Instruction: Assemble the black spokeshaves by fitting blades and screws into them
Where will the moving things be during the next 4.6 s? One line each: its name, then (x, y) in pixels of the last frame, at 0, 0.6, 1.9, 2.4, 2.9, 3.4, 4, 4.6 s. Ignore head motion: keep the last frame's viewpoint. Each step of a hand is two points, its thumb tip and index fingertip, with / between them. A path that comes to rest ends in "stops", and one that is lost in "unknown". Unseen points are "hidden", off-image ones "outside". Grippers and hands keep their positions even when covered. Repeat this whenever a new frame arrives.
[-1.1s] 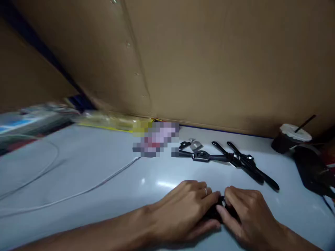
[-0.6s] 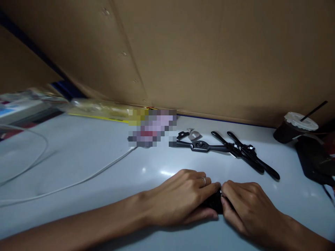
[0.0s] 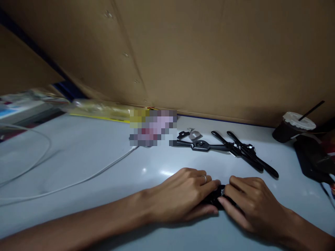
right hand: (223, 197)/(228, 204) (226, 204)/(228, 215) (225, 199)/(223, 209) (224, 199)/(222, 209) (222, 201)/(223, 209) (222, 198)/(222, 207) stops

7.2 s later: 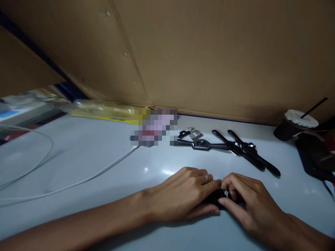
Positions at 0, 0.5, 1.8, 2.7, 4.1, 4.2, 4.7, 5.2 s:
black spokeshave body: (220, 198) (218, 198) (225, 200) (216, 162) (213, 163) stops
black spokeshave body: (251, 150) (251, 150) (247, 149) (255, 146) (221, 199) stops
left hand: (220, 211)/(214, 194) (220, 210)/(211, 197) (217, 213)/(206, 197) (207, 165)/(196, 160) (224, 212)/(213, 199) (224, 213)/(215, 198) (224, 211)/(216, 198) (222, 215)/(218, 194)
right hand: (222, 197)/(224, 196) (221, 198)/(222, 205) (247, 149)/(242, 144) (260, 153)/(269, 159) (224, 194)/(233, 206) (225, 194)/(231, 204) (226, 196)/(231, 204) (236, 202)/(237, 216)

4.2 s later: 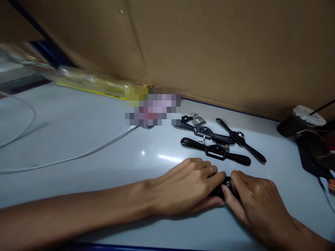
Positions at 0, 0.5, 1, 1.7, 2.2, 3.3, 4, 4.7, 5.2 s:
black blade cap: (228, 185) (227, 184) (227, 186) (228, 186) (228, 187) (227, 186) (228, 185) (230, 181) (234, 176)
left hand: (225, 200)/(216, 185) (226, 198)/(217, 186) (223, 201)/(219, 181) (223, 201)/(220, 182) (224, 201)/(221, 181) (224, 200)/(215, 185) (223, 200)/(214, 187) (221, 200)/(214, 186) (219, 202)/(210, 189)
right hand: (228, 182)/(232, 192) (228, 184)/(232, 192) (238, 190)/(238, 204) (239, 189)/(234, 198) (240, 190)/(239, 205) (233, 189)/(235, 195) (231, 185)/(228, 188) (227, 185)/(227, 181) (226, 178)/(235, 182)

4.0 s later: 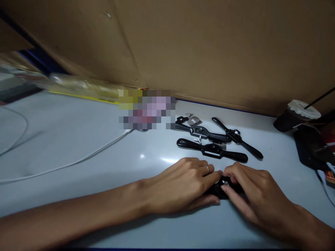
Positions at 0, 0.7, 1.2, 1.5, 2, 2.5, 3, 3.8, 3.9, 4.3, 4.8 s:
black spokeshave body: (223, 188) (223, 188) (225, 190) (225, 189) (225, 189) (225, 190) (225, 190) (221, 169) (219, 165) (214, 155) (209, 150)
black spokeshave body: (234, 136) (234, 136) (234, 136) (234, 136) (234, 136) (234, 136) (234, 137) (238, 133) (240, 133) (244, 132) (228, 145)
steel spokeshave blade: hidden (219, 185) (224, 184) (232, 155) (232, 152) stops
black blade cap: (225, 183) (227, 179) (230, 173) (244, 147) (244, 145) (243, 147) stops
left hand: (220, 198)/(211, 186) (219, 198)/(211, 185) (217, 200)/(207, 188) (214, 200)/(205, 188) (215, 200)/(206, 188) (217, 199)/(207, 188) (216, 200)/(205, 189) (213, 176)/(201, 170) (212, 171)/(199, 165) (206, 160)/(196, 155) (200, 132)/(195, 134)
right hand: (227, 183)/(225, 186) (223, 183)/(224, 179) (223, 176)/(232, 179) (235, 146)/(244, 154) (236, 144)/(239, 146) (255, 137)/(249, 137) (245, 148)/(240, 150) (253, 141)/(250, 140) (254, 142)/(252, 141) (256, 142)/(257, 145) (244, 157)/(239, 157)

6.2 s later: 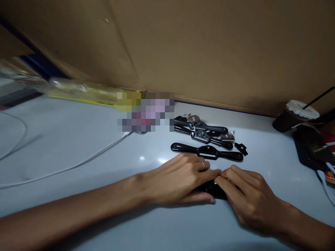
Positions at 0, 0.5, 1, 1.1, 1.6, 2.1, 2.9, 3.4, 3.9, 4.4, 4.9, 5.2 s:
right hand: (226, 185)/(217, 190) (224, 191)/(218, 197) (223, 191)/(216, 193) (224, 194)/(214, 196) (224, 193)/(213, 195) (226, 190)/(217, 194) (223, 203)/(217, 207) (225, 200)/(218, 205) (226, 202)/(218, 206) (228, 194)/(219, 197) (230, 192)/(221, 195) (225, 205)/(216, 207)

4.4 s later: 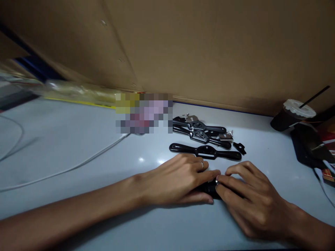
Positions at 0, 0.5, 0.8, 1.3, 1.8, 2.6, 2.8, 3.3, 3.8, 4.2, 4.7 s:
black blade cap: (216, 184) (216, 184) (216, 183) (216, 181) (218, 180) (243, 139) (241, 139) (243, 137) (243, 139) (244, 137) (247, 138)
left hand: (215, 200)/(217, 176) (214, 200)/(216, 176) (215, 198)/(215, 177) (215, 197)/(206, 180) (214, 197)/(201, 183) stops
right hand: (227, 192)/(218, 196) (228, 190)/(220, 194) (223, 203)/(215, 206) (221, 187)/(220, 192) (219, 179)/(222, 184) (240, 138)/(246, 146) (240, 138)/(246, 145) (244, 135)/(248, 144) (247, 137)/(250, 143) (240, 138)/(238, 131) (240, 139)/(238, 134)

